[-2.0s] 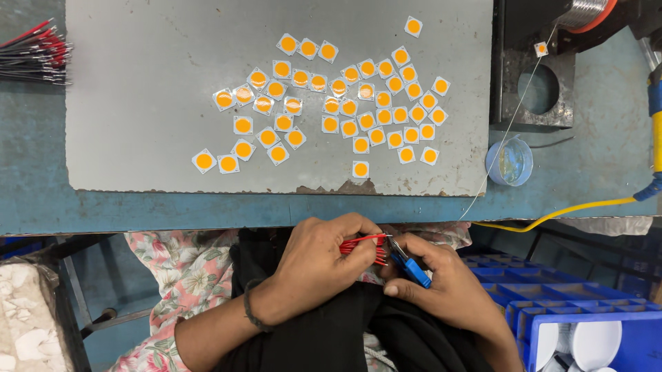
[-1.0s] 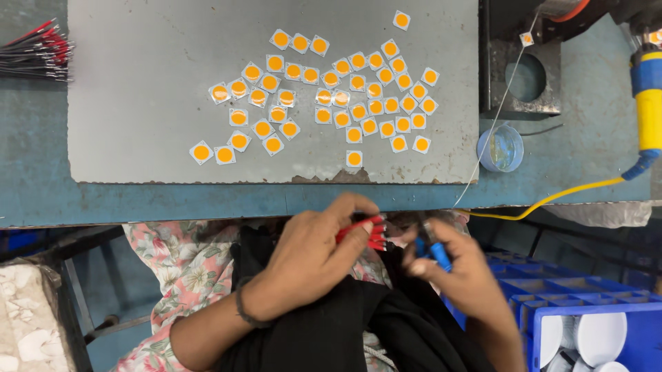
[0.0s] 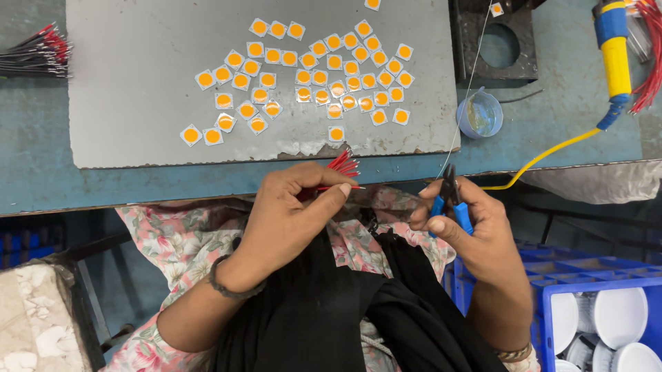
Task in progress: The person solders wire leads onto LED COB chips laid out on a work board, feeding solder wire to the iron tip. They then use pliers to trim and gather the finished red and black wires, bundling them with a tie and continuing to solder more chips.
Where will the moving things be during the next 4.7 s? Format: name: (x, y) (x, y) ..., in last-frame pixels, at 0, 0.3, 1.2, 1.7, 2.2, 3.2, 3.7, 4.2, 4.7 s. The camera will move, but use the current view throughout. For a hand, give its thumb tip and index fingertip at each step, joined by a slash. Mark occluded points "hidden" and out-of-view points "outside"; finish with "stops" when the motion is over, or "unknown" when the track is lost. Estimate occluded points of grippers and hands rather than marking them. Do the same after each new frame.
blue-handled cutting pliers: (450, 206) (402, 228) (389, 219) (390, 219) (427, 196) (409, 71) outside stops
bunch of red wire leads: (331, 176) (349, 183) (351, 160) (353, 158) (328, 153) (231, 161) (357, 141) (412, 128) (405, 115)
left hand: (342, 192)/(349, 188) (365, 199)/(365, 195) (369, 172)/(370, 166) (370, 169)/(370, 164) (332, 167)/(342, 165) (221, 166)/(245, 185) (356, 153)/(359, 145) (413, 138)/(416, 139) (398, 139)/(404, 144)
right hand: (430, 223)/(426, 195) (390, 244)/(384, 213) (366, 221)/(369, 196) (366, 219)/(369, 198) (396, 185)/(396, 168) unknown

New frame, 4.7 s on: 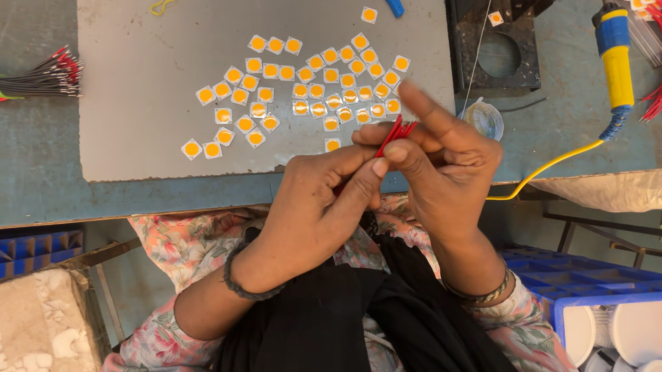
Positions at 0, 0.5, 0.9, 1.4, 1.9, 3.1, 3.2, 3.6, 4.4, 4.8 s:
bunch of red wire leads: (387, 143) (356, 143) (348, 162) (358, 183) (368, 162) (247, 112) (246, 109) (244, 115) (254, 132) (253, 131)
yellow and blue soldering iron: (614, 45) (614, 45) (614, 45) (614, 45) (614, 45) hidden hidden (401, 104) (351, 107) (445, 113)
left hand: (378, 168)/(387, 170) (363, 153)/(372, 143) (352, 169)/(352, 170) (362, 188)/(367, 200) (360, 172)/(370, 172) (296, 132)/(294, 115) (296, 130)/(291, 113) (290, 130)/(286, 121) (292, 144)/(285, 134) (289, 138)/(286, 131)
right hand: (390, 148)/(411, 89) (374, 120)/(375, 86) (365, 146)/(362, 129) (371, 177)/(372, 154) (374, 159)/(375, 138) (647, 88)/(631, 82) (646, 134)/(634, 129) (348, 124)/(383, 86) (319, 126)/(327, 95) (428, 124)/(453, 91)

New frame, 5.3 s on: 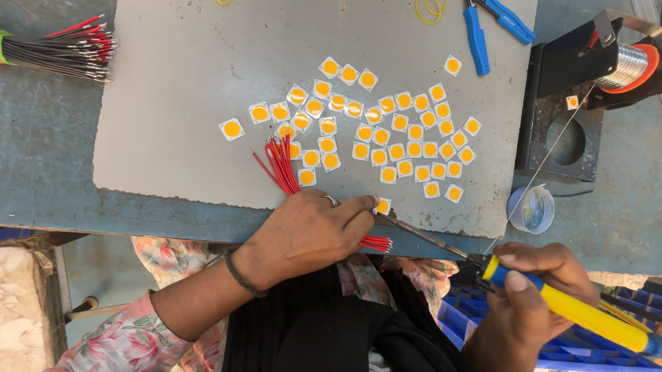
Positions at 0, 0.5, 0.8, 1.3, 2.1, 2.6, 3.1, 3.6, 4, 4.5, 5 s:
bunch of red wire leads: (310, 209) (311, 210) (310, 210) (311, 208) (311, 209) (279, 219) (73, 176) (244, 164) (203, 167) (222, 180) (283, 201)
yellow and blue soldering iron: (514, 277) (507, 279) (506, 280) (517, 272) (520, 272) (554, 245) (308, 148) (349, 173) (370, 201) (427, 207) (407, 204)
white LED chip with yellow center: (383, 206) (383, 206) (383, 207) (384, 206) (383, 206) (377, 195) (149, 85) (342, 141) (269, 91) (292, 114) (295, 112)
left hand: (349, 226)/(351, 219) (350, 227)/(350, 222) (349, 228)/(351, 222) (350, 226)/(349, 220) (350, 226)/(349, 220) (334, 222)/(332, 214) (131, 133)/(118, 121) (277, 168)/(279, 159) (255, 158)/(255, 140) (276, 188)/(276, 169) (322, 231)/(326, 215)
right hand: (519, 283)/(513, 271) (506, 274)/(505, 264) (500, 272)/(502, 263) (523, 267)/(518, 256) (528, 270)/(523, 257) (567, 281)/(579, 241) (292, 200)/(301, 164) (325, 200)/(334, 171) (342, 212)/(351, 197) (384, 219)/(405, 206) (361, 218)/(386, 204)

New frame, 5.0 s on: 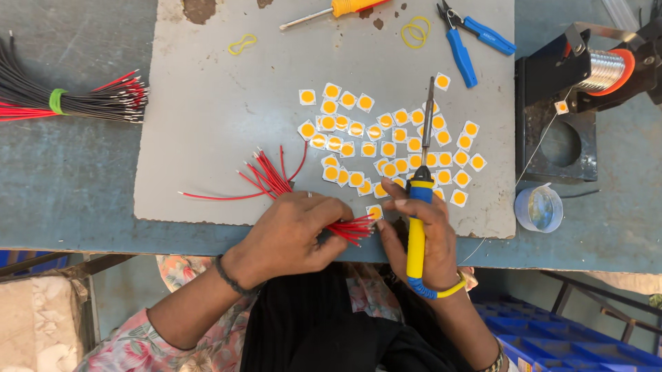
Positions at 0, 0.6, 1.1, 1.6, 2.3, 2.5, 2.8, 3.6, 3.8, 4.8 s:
bunch of red wire leads: (302, 209) (305, 214) (303, 214) (305, 216) (306, 215) (305, 215) (305, 214) (231, 181) (226, 176) (291, 219)
yellow and blue soldering iron: (420, 198) (412, 197) (475, 229) (497, 264) (479, 264) (474, 266) (489, 265) (496, 202) (430, 175) (409, 193)
white LED chip with yellow center: (374, 213) (370, 212) (370, 211) (370, 212) (370, 212) (368, 212) (369, 212) (290, 125) (272, 102) (251, 71)
left hand: (341, 236)/(343, 219) (346, 248)/(346, 224) (346, 236)/(345, 223) (340, 231)/(345, 222) (341, 231)/(347, 220) (341, 231)/(347, 220) (341, 234)/(343, 222) (283, 174)/(278, 157) (283, 164)/(276, 151) (340, 246)/(338, 230)
right hand: (377, 221)/(400, 204) (375, 219)/(392, 202) (477, 255)/(487, 209) (506, 266)/(513, 254) (479, 266)/(488, 249) (473, 266)/(481, 251) (488, 266)/(498, 250) (483, 238)/(493, 206) (401, 203)/(411, 185) (373, 222)/(389, 201)

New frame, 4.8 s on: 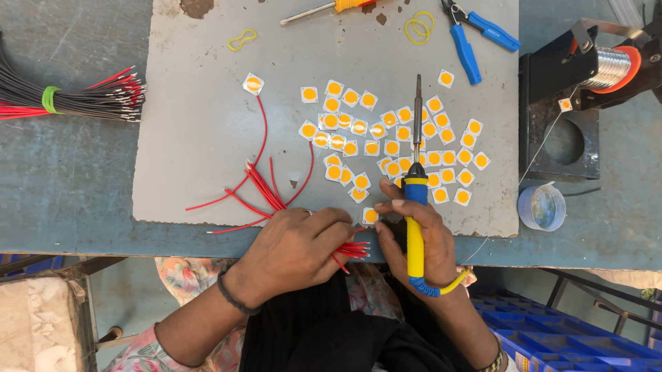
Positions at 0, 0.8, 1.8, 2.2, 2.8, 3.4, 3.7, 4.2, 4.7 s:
bunch of red wire leads: (296, 222) (301, 219) (301, 218) (301, 215) (303, 212) (300, 211) (299, 209) (296, 210) (217, 187)
yellow and blue soldering iron: (416, 195) (516, 234) (484, 262) (485, 259) (500, 257) (475, 261) (481, 261) (524, 243) (395, 189)
white LED chip with yellow center: (371, 216) (370, 213) (369, 212) (367, 211) (368, 210) (366, 208) (366, 208) (364, 210) (282, 126)
left hand: (345, 249)/(344, 233) (344, 232)/(344, 222) (343, 228)/(344, 221) (342, 228)/(343, 221) (342, 227)/(343, 222) (342, 228)/(341, 221) (342, 227)/(341, 221) (341, 231)/(338, 222) (278, 174)/(276, 160)
right hand: (379, 225)/(397, 205) (525, 256)/(535, 225) (493, 260)/(497, 251) (494, 260)/(499, 251) (510, 257)/(517, 251) (476, 258)/(484, 243) (487, 256)/(494, 245) (542, 250)/(541, 238) (381, 213)/(379, 204)

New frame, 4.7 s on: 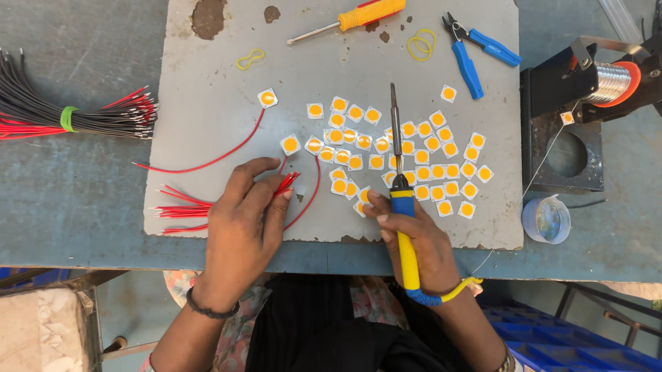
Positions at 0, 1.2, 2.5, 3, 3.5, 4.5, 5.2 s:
bunch of red wire leads: (228, 207) (311, 215) (303, 217) stops
yellow and blue soldering iron: (402, 207) (424, 203) (417, 204) (416, 200) (418, 213) (518, 296) (482, 295)
white LED chip with yellow center: (362, 208) (384, 221) (380, 220) (380, 219) (379, 228) stops
left hand: (286, 193)/(285, 179) (357, 243)/(360, 225) (357, 249)/(353, 230) (360, 247)/(359, 228) (358, 255)/(358, 233) (357, 258)/(358, 233) (356, 253)/(353, 235)
right hand: (389, 230)/(387, 222) (385, 229)/(408, 210) (380, 225)/(396, 208) (379, 226)/(398, 204) (387, 234)/(399, 221) (529, 303)/(530, 288) (479, 293)/(482, 277)

